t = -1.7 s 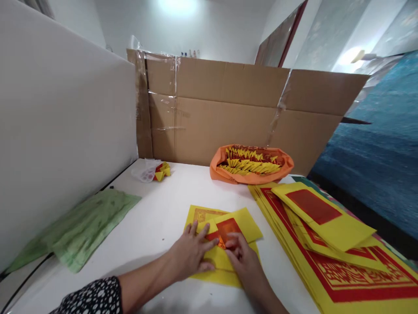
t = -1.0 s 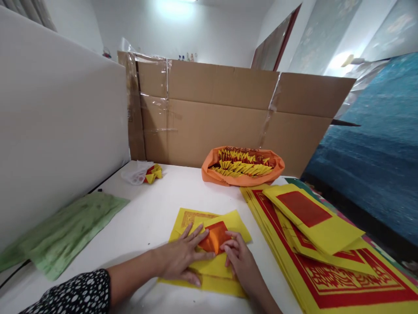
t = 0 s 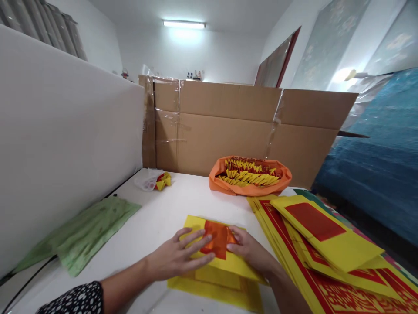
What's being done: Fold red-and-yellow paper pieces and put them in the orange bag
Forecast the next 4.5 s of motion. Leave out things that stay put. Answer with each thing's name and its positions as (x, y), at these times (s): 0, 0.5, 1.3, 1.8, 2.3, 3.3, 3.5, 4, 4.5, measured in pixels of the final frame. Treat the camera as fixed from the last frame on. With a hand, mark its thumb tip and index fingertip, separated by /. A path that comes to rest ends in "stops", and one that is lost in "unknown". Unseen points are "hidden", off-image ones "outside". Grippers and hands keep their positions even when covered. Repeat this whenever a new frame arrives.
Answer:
folded red-and-yellow paper piece: (219, 242) (225, 241) (223, 237) (224, 237) (224, 239) (226, 240) (221, 230) (218, 241) (219, 236)
left hand: (195, 261)/(213, 260) (198, 247)/(201, 248) (197, 231)/(203, 227) (196, 231)/(203, 234) (198, 248)/(199, 244) (218, 291)/(232, 260) (207, 241)/(218, 222) (210, 246)/(212, 251) (209, 232)/(216, 225)
right hand: (228, 244)/(222, 230) (209, 254)/(207, 239) (216, 240)/(211, 233) (216, 241)/(208, 238) (217, 248)/(208, 244) (237, 239)/(237, 234) (235, 233)/(232, 234) (236, 244)/(226, 241) (229, 245)/(226, 231)

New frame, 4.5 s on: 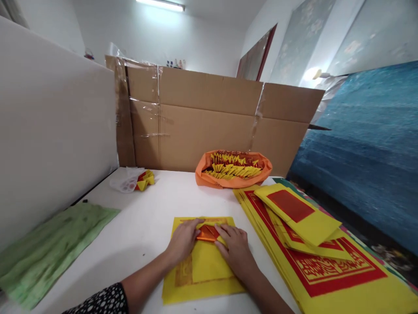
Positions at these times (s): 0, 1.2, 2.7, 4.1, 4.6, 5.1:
folded red-and-yellow paper piece: (208, 233) (208, 238) (207, 247) (208, 247) (208, 245) (208, 236)
left hand: (198, 230)/(204, 222) (199, 231)/(206, 235) (204, 237)/(204, 234) (198, 239)/(204, 244) (207, 262)/(213, 234) (204, 237)/(205, 239)
right hand: (219, 240)/(215, 227) (218, 246)/(212, 236) (212, 261)/(219, 227) (221, 262)/(203, 253) (218, 268)/(208, 267) (213, 242)/(213, 249)

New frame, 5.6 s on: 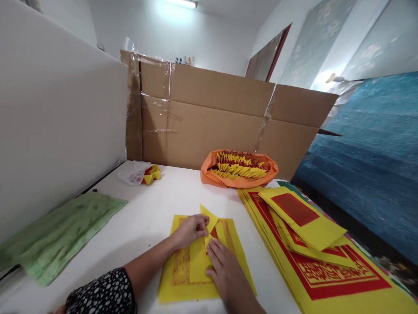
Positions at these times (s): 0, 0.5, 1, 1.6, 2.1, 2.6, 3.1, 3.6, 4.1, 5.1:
folded red-and-yellow paper piece: (212, 232) (211, 232) (212, 233) (210, 232) (219, 240) (212, 242) (212, 250) (212, 243) (214, 239) (215, 240)
left hand: (208, 234)/(204, 234) (208, 234)/(204, 235) (207, 238)/(215, 223) (204, 236)/(198, 198) (210, 233)/(220, 233) (207, 234)/(218, 228) (210, 253)/(219, 239) (208, 259)/(215, 246) (210, 241)/(208, 239) (209, 241)/(209, 241)
right hand: (211, 264)/(205, 247) (211, 270)/(204, 248) (213, 268)/(208, 246) (208, 225)/(214, 207) (227, 243)/(217, 235) (221, 258)/(216, 230) (221, 278)/(206, 269) (218, 247)/(218, 248) (214, 265)/(206, 252) (210, 275)/(205, 255)

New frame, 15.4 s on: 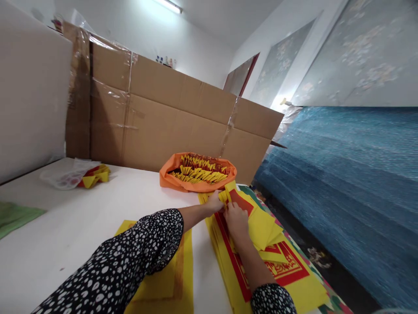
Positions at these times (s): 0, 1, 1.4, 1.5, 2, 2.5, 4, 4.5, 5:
few yellow sheets with red foil square: (242, 204) (248, 203) (242, 201) (243, 200) (236, 166) (110, 194) outside hidden hidden
left hand: (228, 207)/(225, 193) (243, 204)/(239, 191) (234, 207)/(236, 197) (233, 204)/(236, 193) (224, 166)/(228, 157) (15, 217)/(15, 185) unknown
right hand: (228, 208)/(226, 208) (245, 203)/(242, 204) (241, 211)/(243, 216) (241, 211)/(245, 221) (257, 207)/(256, 215) (155, 263)/(168, 217) outside (157, 280)/(168, 251) (163, 264)/(176, 241)

